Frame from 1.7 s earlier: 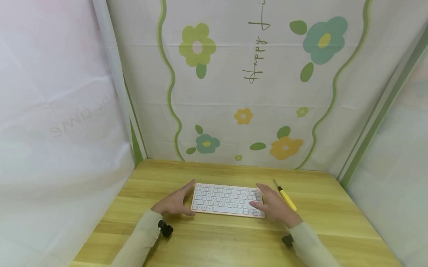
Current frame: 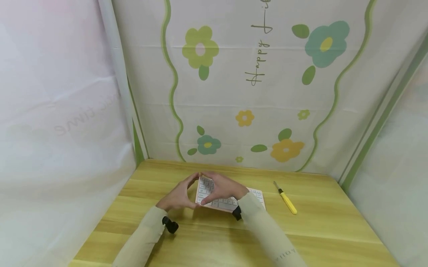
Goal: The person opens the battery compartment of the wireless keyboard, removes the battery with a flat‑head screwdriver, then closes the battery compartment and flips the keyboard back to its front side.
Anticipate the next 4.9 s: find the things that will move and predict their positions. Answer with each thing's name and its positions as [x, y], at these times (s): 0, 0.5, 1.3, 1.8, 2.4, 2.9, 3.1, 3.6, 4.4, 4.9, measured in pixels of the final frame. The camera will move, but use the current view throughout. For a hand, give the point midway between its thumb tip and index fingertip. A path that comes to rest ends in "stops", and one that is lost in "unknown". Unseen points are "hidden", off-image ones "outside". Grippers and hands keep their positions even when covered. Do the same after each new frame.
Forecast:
pink wireless keyboard with white keys: [230, 197] [232, 196] [231, 192] [243, 187] [249, 175] [241, 170] [239, 168] [242, 167] [232, 185] [227, 195]
small pink battery cover: hidden hidden hidden hidden hidden hidden hidden hidden [254, 167] [251, 183]
left hand: [199, 190] [202, 183] [207, 178] [211, 179] [217, 186] [227, 192] [229, 192] [232, 193] [201, 193] [196, 195]
right hand: [199, 189] [201, 186] [207, 182] [222, 166] [250, 146] [250, 141] [249, 138] [256, 138] [264, 178] [260, 197]

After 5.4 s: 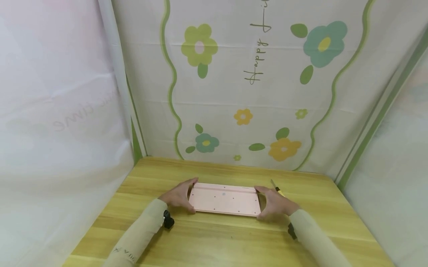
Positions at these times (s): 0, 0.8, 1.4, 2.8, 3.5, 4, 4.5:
right hand: [257, 204] [256, 205] [250, 191] [246, 193] stops

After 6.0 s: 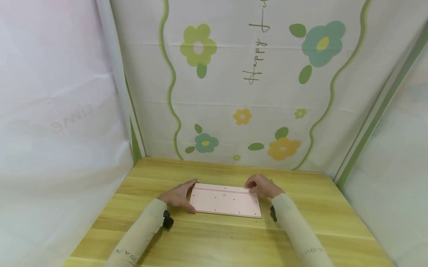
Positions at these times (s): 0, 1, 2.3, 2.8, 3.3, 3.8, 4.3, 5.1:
yellow-handled screwdriver: hidden hidden [283, 197] [283, 197] [282, 196] [284, 193] [288, 190] [269, 182]
right hand: [249, 191] [251, 183] [268, 179] [281, 190] [281, 198] [283, 195] [288, 193] [269, 186]

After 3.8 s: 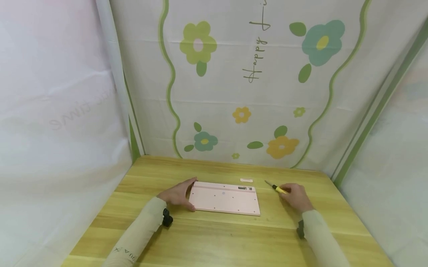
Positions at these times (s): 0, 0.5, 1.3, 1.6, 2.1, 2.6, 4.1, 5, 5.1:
yellow-handled screwdriver: [282, 191] [286, 188] [268, 180] [262, 179] [261, 178] [259, 178] [261, 178] [266, 184] [267, 185]
right hand: [282, 193] [287, 191] [268, 184] [262, 182] [261, 181] [260, 180] [259, 182] [266, 185] [267, 186]

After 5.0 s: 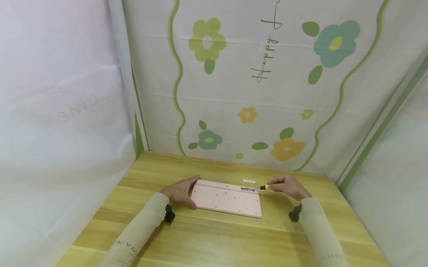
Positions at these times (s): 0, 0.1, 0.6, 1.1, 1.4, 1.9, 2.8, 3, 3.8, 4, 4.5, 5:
yellow-handled screwdriver: [270, 186] [270, 187] [272, 189] [286, 188] [293, 193] [292, 196] [290, 198] [290, 198] [295, 201] [296, 202] [301, 204] [301, 204]
right hand: [270, 187] [270, 188] [271, 189] [285, 187] [291, 193] [291, 196] [289, 200] [289, 200] [263, 190] [254, 191] [251, 192] [248, 194]

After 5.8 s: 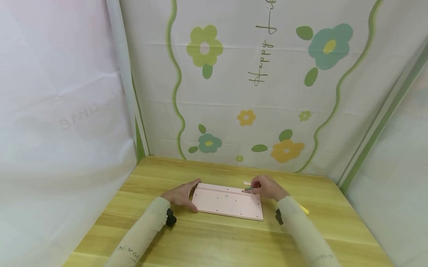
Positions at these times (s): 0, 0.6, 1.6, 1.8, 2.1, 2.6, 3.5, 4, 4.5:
green battery: [249, 189] [263, 180] [262, 184] [262, 184] [262, 184] hidden hidden hidden hidden
right hand: [253, 192] [266, 182] [267, 188] [267, 188] [266, 186] [257, 181] [249, 186] stops

